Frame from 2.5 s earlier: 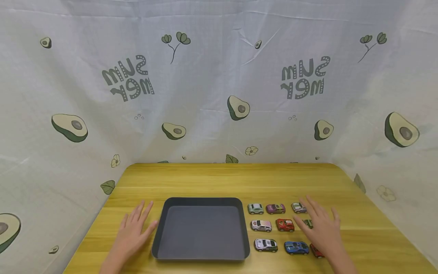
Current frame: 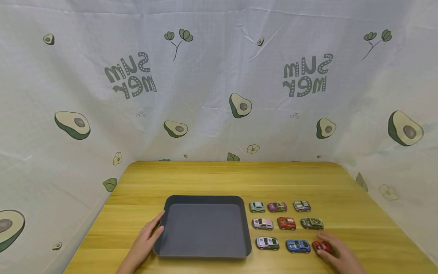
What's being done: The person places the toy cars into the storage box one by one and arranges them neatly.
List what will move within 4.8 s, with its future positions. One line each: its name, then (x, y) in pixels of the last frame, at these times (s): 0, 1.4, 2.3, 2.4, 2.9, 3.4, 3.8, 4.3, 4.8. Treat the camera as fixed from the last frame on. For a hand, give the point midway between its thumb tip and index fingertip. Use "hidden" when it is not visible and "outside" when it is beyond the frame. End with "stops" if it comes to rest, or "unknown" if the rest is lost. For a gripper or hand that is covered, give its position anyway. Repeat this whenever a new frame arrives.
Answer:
red toy car with black markings: (323, 247) (324, 245) (308, 231) (304, 229) (285, 222) (261, 221) (240, 226) (222, 230) (205, 234)
right hand: (326, 247) (328, 248) (311, 232) (308, 230) (288, 223) (264, 222) (244, 228) (224, 233) (207, 237)

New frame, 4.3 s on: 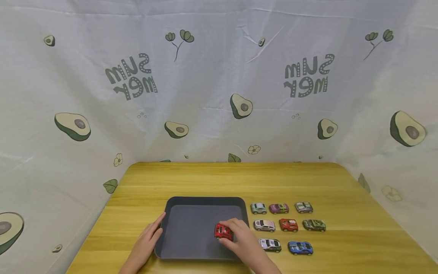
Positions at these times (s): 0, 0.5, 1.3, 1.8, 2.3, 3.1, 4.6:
red toy car with black markings: (224, 232) (207, 236) (192, 245) (191, 248) stops
right hand: (226, 234) (209, 239) (194, 251) (193, 255) (194, 254) (207, 240) (286, 228)

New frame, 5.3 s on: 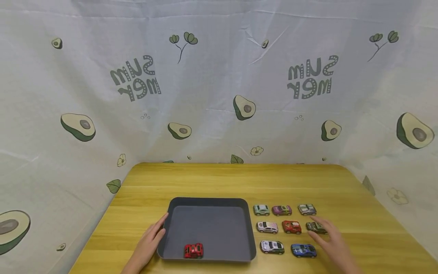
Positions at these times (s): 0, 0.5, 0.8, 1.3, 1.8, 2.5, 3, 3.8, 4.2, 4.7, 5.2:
green camouflage toy car: (317, 227) (317, 227) (317, 227) (316, 228) (317, 228) (314, 224) (302, 220) (265, 223) (245, 222) (227, 223) (211, 227)
right hand: (318, 226) (326, 224) (326, 225) (323, 229) (322, 229) (320, 224) (308, 220) (270, 223) (250, 224) (233, 226) (217, 229)

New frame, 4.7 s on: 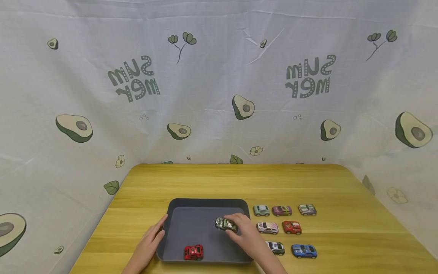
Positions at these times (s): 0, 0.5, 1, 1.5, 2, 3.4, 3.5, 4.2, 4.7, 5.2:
green camouflage toy car: (227, 224) (210, 228) (199, 233) (194, 234) stops
right hand: (232, 226) (216, 230) (205, 236) (200, 238) (199, 239) (217, 230) (220, 229) (249, 222) (277, 212) (299, 208)

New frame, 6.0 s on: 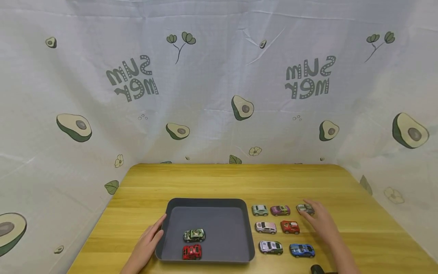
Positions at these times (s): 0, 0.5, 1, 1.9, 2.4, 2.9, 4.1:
white toy car with green and blue stripes: (305, 209) (305, 209) (304, 210) (306, 214) (303, 211) (290, 210) (256, 211)
right hand: (311, 207) (311, 208) (311, 211) (312, 215) (310, 213) (296, 213) (261, 213)

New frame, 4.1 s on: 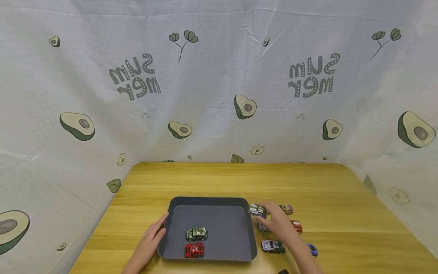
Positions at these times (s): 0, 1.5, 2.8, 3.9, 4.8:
white toy car with green and blue stripes: (258, 211) (218, 213) (197, 219) (191, 218) (192, 219)
right hand: (263, 212) (223, 215) (202, 222) (195, 220) (201, 214)

